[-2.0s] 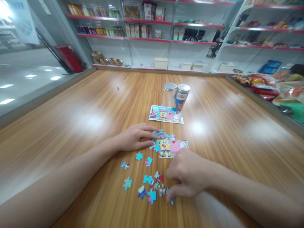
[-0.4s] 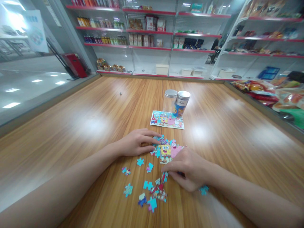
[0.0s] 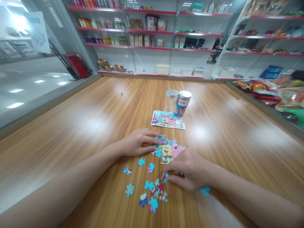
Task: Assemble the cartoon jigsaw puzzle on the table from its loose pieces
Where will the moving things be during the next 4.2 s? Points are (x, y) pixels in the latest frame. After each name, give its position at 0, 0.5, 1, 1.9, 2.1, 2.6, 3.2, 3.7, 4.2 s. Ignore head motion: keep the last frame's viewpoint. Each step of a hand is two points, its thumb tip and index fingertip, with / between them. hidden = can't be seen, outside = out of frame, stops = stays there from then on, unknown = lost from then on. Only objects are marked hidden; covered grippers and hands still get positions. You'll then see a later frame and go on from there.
turquoise puzzle piece with red edge: (165, 177) (168, 177) (168, 174) (167, 174) (166, 174) (146, 139) (148, 139) (149, 140) (150, 141)
left hand: (155, 150)/(164, 145) (151, 137)/(158, 129) (152, 141)/(160, 134) (163, 173)/(162, 170) (166, 175)/(161, 171) (147, 137)/(143, 139) (148, 141)/(147, 138) (149, 143)/(151, 138) (150, 144)/(150, 139)
right hand: (170, 178)/(168, 176) (173, 173)/(168, 173) (171, 183)/(168, 169) (171, 176)/(168, 171) (170, 176)/(168, 173) (171, 154)/(169, 155) (171, 154)/(170, 155) (172, 153)/(168, 151) (171, 153)/(167, 151)

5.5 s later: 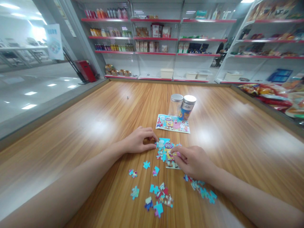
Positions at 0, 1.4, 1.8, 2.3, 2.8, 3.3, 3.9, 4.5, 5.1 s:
left hand: (157, 147)/(157, 143) (155, 148)/(161, 144) (158, 150)/(166, 146) stops
right hand: (176, 156)/(172, 154) (178, 155)/(174, 154) (179, 156)/(176, 157) (178, 161)/(174, 162) (179, 158)/(175, 159) (179, 159)/(178, 161) (181, 159)/(182, 163) (181, 160)/(182, 163) (195, 166)/(198, 168)

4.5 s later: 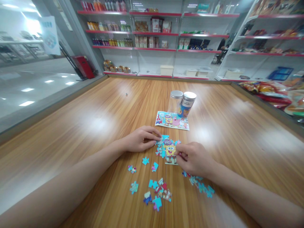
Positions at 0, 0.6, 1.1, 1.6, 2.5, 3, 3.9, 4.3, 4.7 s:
green and turquoise puzzle piece: hidden (190, 175) (190, 175) (187, 177) (183, 186) (183, 186) (176, 186) (175, 185) (179, 183)
red and blue puzzle piece: (185, 174) (185, 174) (185, 174) (180, 175) (176, 179) (176, 179) (173, 177) (172, 176) (172, 173)
turquoise puzzle piece with pale pattern: (193, 180) (193, 180) (192, 183) (192, 188) (193, 194) stops
right hand: (180, 156)/(181, 159) (194, 162)/(197, 164) (198, 171)/(201, 174) (191, 174)/(190, 174) (200, 183)/(205, 189) (189, 183)/(187, 183) (186, 180)/(182, 181) (181, 186)/(180, 184) (181, 183)/(184, 178)

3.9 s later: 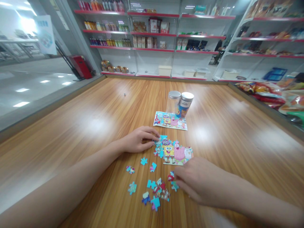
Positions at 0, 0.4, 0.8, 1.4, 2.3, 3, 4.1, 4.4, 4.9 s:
green and turquoise puzzle piece: (174, 186) (174, 185) (178, 183) hidden hidden hidden hidden (158, 130) (156, 129)
left hand: (154, 143)/(162, 142) (154, 143)/(161, 142) (154, 143)/(161, 142) (155, 142)/(158, 144) (162, 159)/(163, 160) (165, 153)/(168, 150) (163, 152)/(170, 146) (158, 134)/(159, 128) (158, 132)/(156, 128)
right hand: (183, 179)/(180, 180) (179, 185)/(179, 184) (179, 183)/(182, 177) (176, 178)/(177, 178) (179, 170)/(183, 174) (172, 153)/(174, 158) (173, 151)/(169, 151) (176, 148)/(172, 147) (175, 151)/(171, 150)

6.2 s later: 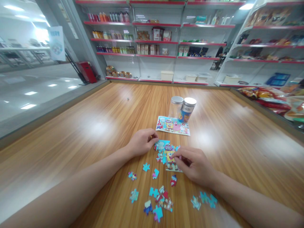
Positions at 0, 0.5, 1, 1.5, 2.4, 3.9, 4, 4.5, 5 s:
left hand: (157, 140)/(157, 141) (157, 140)/(157, 141) (152, 141)/(157, 144) (152, 141)/(158, 143) (153, 143)/(159, 145) (153, 141)/(157, 148) stops
right hand: (176, 160)/(172, 161) (176, 159)/(172, 160) (176, 160)/(172, 161) (175, 160)/(172, 160) (179, 157)/(178, 159) (179, 158)/(177, 160) (179, 158)/(177, 160) (176, 184)/(171, 181) (176, 181)/(174, 180)

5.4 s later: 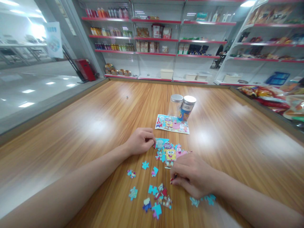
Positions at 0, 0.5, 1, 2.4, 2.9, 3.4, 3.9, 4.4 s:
red and blue puzzle piece: (172, 180) (170, 175) hidden (158, 147) (158, 148) (159, 149) stops
left hand: (152, 139)/(156, 146) (152, 140)/(156, 145) (161, 147)/(165, 146) (159, 143)/(156, 147) (160, 144)/(156, 148) (158, 142)/(156, 144) (159, 150)/(160, 147) (160, 151)/(160, 147)
right hand: (175, 181)/(174, 180) (176, 175)/(171, 177) (175, 154)/(175, 156) (175, 162)/(165, 152) (179, 159)/(166, 151) stops

